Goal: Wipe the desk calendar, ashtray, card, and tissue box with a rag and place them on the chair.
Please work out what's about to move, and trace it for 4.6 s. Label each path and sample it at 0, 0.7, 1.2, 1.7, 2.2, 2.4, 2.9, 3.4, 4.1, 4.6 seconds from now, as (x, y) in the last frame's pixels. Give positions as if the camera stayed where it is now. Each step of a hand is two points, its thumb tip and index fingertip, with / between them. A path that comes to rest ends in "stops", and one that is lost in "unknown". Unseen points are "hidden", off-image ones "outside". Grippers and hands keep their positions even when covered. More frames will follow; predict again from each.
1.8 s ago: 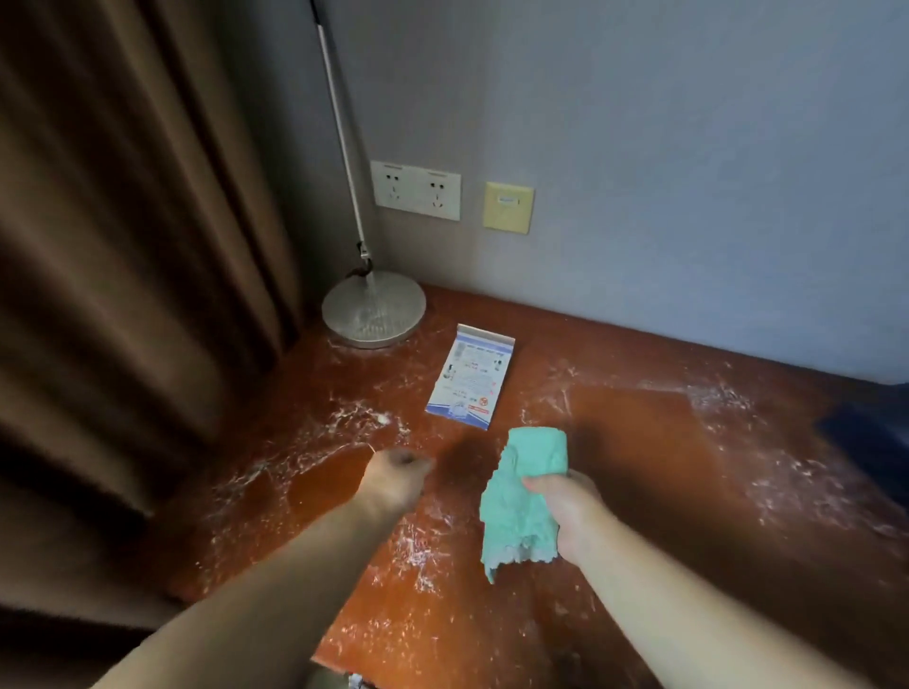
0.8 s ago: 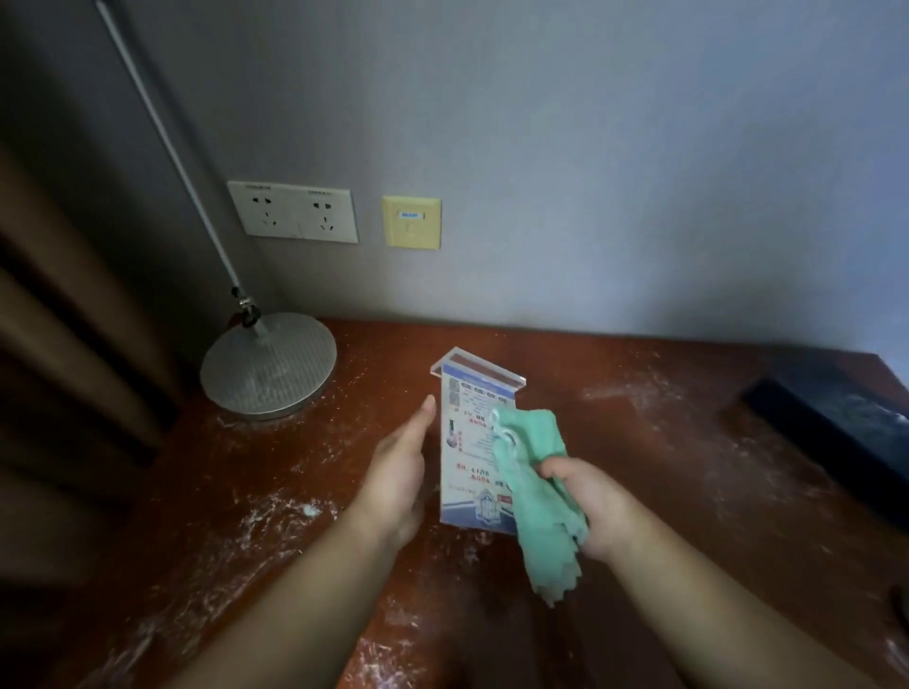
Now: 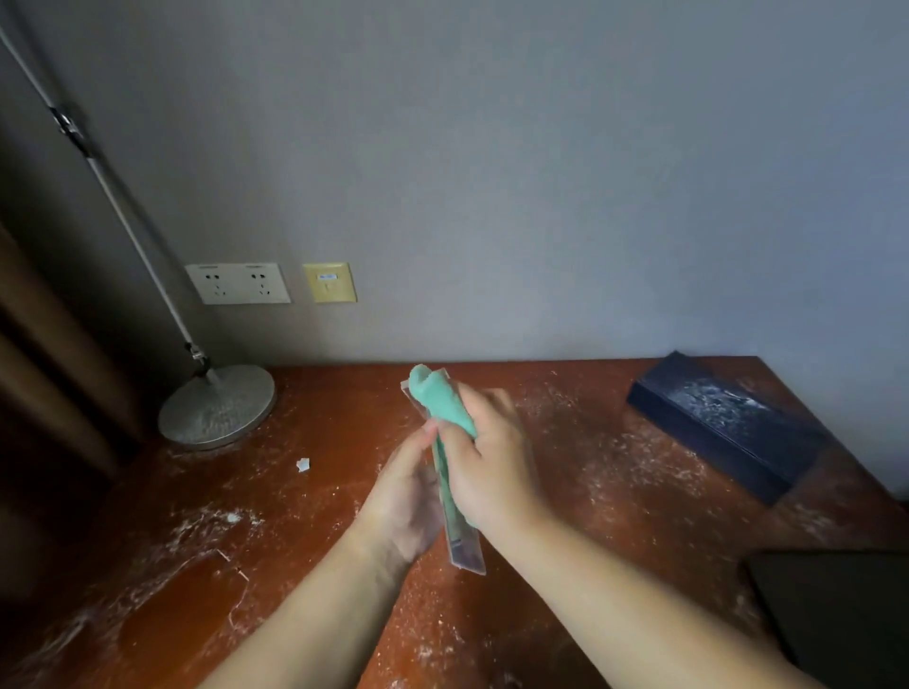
green cleaning rag: (443, 402) (479, 440) (456, 549) (467, 517) (483, 496) (513, 480) (476, 428) (422, 448) (415, 420) (502, 385)
blue card in clear acrylic stand: (450, 490) (432, 461) (397, 408) (418, 423) (436, 506) (453, 488) (452, 495) (436, 520) (424, 467) (419, 456)
left hand: (449, 420)/(478, 429) (431, 415)/(450, 409) (391, 365)/(405, 371) (432, 379)/(421, 390) (457, 426)/(407, 439) (366, 401)/(413, 436) (389, 403)/(457, 419) (415, 402)/(468, 436) (365, 365)/(447, 388) (462, 437)/(426, 394)
right hand: (445, 417)/(432, 377) (495, 429)/(476, 390) (467, 553)/(450, 533) (474, 524)/(461, 534) (456, 501)/(456, 463) (485, 486)/(471, 456) (497, 440)/(486, 434) (433, 452)/(420, 432) (443, 438)/(418, 389) (538, 396)/(491, 346)

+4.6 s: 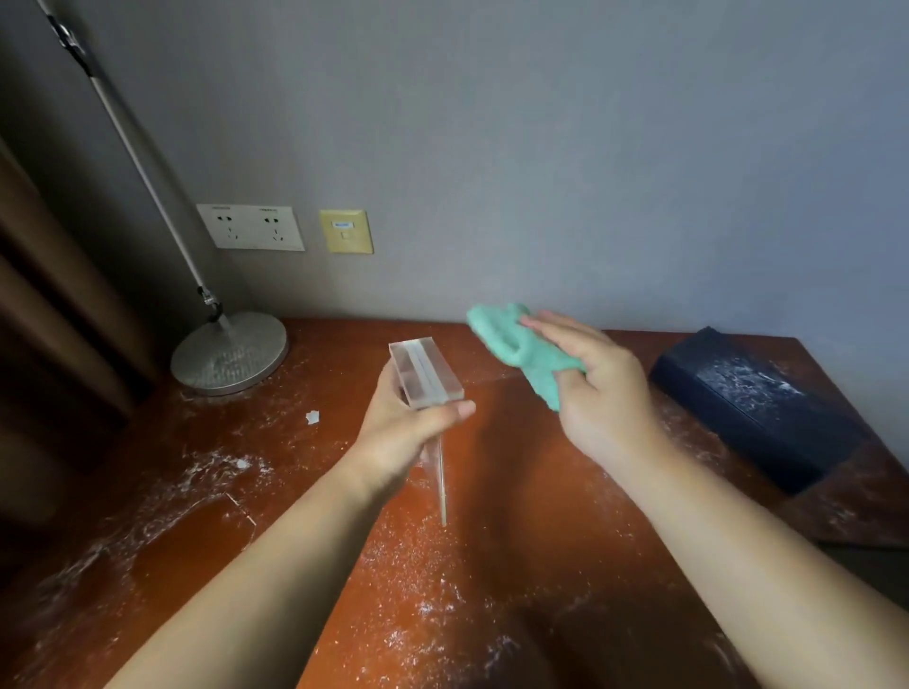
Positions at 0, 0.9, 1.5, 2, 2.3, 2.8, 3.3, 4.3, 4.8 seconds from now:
green cleaning rag: (525, 349) (455, 376) (519, 509) (302, 624) outside outside outside outside outside
blue card in clear acrylic stand: (432, 419) (452, 434) (389, 432) (84, 641) outside hidden hidden hidden hidden
left hand: (479, 403)/(442, 354) (491, 462)/(446, 379) (324, 374)/(363, 380) outside/(116, 547) outside unknown
right hand: (565, 365)/(517, 307) (512, 388)/(451, 353) (533, 484)/(521, 474) (255, 565)/(264, 539) outside unknown

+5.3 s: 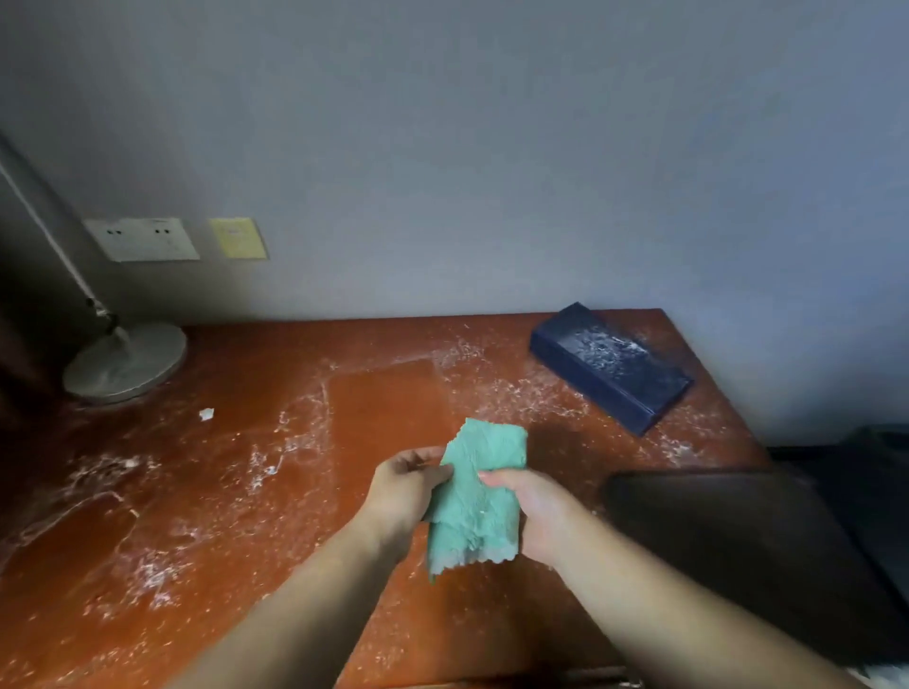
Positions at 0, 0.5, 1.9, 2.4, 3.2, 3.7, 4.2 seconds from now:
green cleaning rag: (476, 494) (668, 418) (582, 441) (434, 320) (479, 324) (484, 319) (505, 334)
navy tissue box: (608, 365) (608, 365) (398, 384) (398, 351) (403, 366) (406, 337) (385, 308)
left hand: (447, 467)/(452, 457) (536, 325)/(524, 335) (366, 328)/(385, 339) (390, 326)/(408, 311) (381, 351)/(411, 326) (404, 320)/(409, 300) (352, 261)/(366, 253)
right hand: (473, 480)/(468, 476) (666, 414)/(663, 409) (578, 418)/(580, 416) (458, 299)/(432, 269) (479, 277)/(453, 267) (513, 288)/(491, 250) (542, 319)/(539, 277)

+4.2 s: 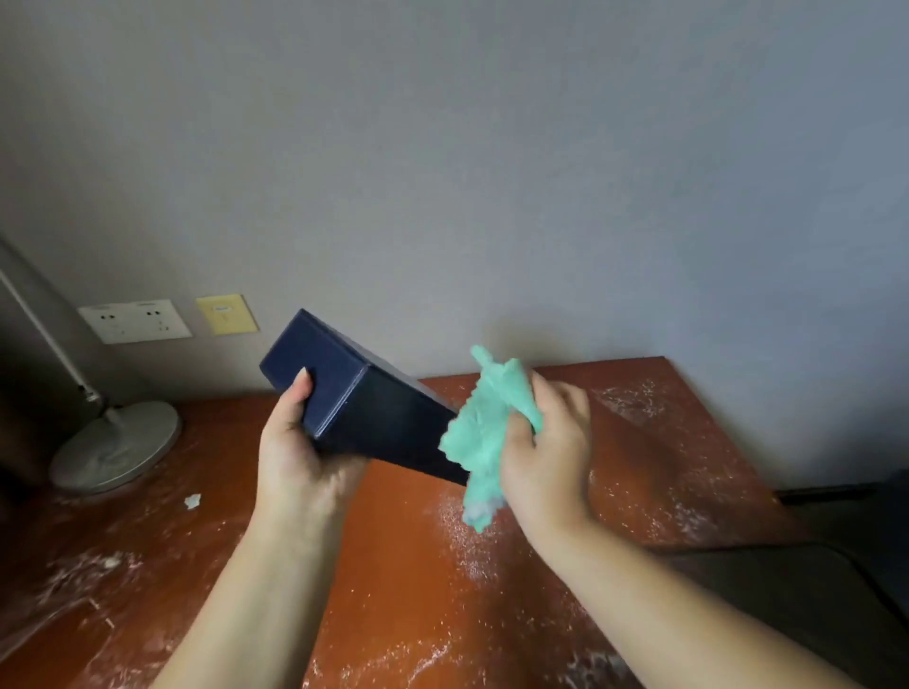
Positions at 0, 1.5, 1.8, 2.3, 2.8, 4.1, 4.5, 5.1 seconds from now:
green cleaning rag: (487, 426) (558, 404) (464, 323) (525, 450) (568, 481) (549, 347) (383, 435) (492, 420)
navy tissue box: (362, 401) (370, 386) (469, 421) (441, 369) (516, 450) (427, 441) (449, 418) (443, 429)
left hand: (318, 366)/(334, 356) (316, 355)/(326, 349) (414, 358)/(462, 358) (346, 340)/(391, 316) (521, 355)/(498, 354) (338, 440)/(354, 429) (295, 438)/(358, 434) (338, 419)/(381, 415)
right hand: (526, 409)/(519, 363) (564, 390)/(558, 368) (484, 331)/(459, 291) (534, 488)/(492, 487) (503, 445)/(549, 414) (475, 345)/(470, 332) (350, 484)/(309, 458) (482, 446)/(462, 435)

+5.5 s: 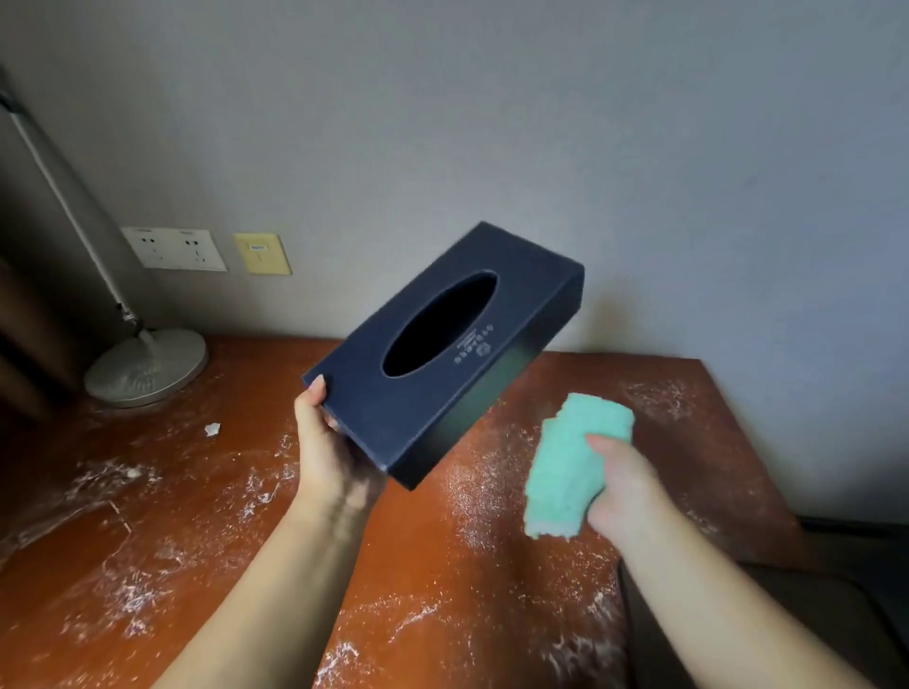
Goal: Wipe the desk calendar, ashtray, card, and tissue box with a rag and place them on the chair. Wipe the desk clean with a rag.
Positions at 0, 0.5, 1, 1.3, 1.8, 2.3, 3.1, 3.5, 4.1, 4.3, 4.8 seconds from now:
green cleaning rag: (571, 463) (508, 569) outside outside outside outside outside outside outside outside (872, 671)
navy tissue box: (447, 348) (412, 451) outside outside hidden outside hidden hidden hidden hidden hidden
dark brown tray: (774, 628) (774, 628) (774, 628) (774, 628) (774, 628) (774, 628) (774, 628) (774, 628) (774, 628) outside outside
left hand: (334, 374)/(373, 368) (258, 480)/(187, 463) outside unknown
right hand: (581, 431)/(565, 430) (448, 515)/(447, 459) (203, 609)/(225, 626) outside outside outside outside (544, 636)/(551, 639) outside outside (847, 645)/(851, 652)

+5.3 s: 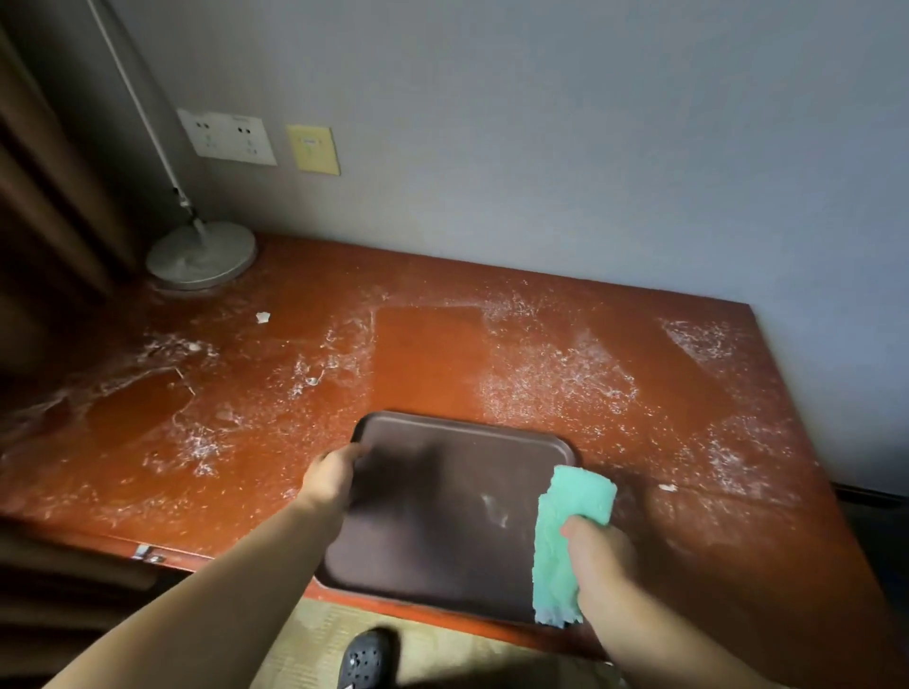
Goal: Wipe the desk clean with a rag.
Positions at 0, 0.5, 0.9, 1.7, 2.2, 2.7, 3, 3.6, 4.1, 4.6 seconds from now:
green cleaning rag: (565, 540) (441, 480) (451, 492) (439, 497) (431, 483) stops
small white paper scrap: (263, 317) (263, 317) (263, 317) (388, 366) (602, 466) (634, 487) (744, 506) outside hidden hidden
small white paper scrap: (668, 487) (668, 487) (668, 487) (668, 487) (674, 487) (674, 491) (712, 495) outside hidden hidden
left hand: (370, 447)/(364, 459) (265, 396)/(266, 392) (243, 317)/(243, 312) (387, 360)/(385, 368) (598, 453)/(599, 466) (624, 480)/(639, 493) (711, 501)/(723, 504) (868, 488)/(866, 487) (834, 474)/(831, 469) (634, 483)/(613, 469)
right hand: (566, 522)/(569, 532) (433, 480)/(439, 467) (432, 506)/(497, 452) (440, 489)/(472, 448) (680, 490)/(686, 484) (682, 489)/(683, 499) (716, 502)/(717, 503) outside outside (750, 481)/(731, 464)

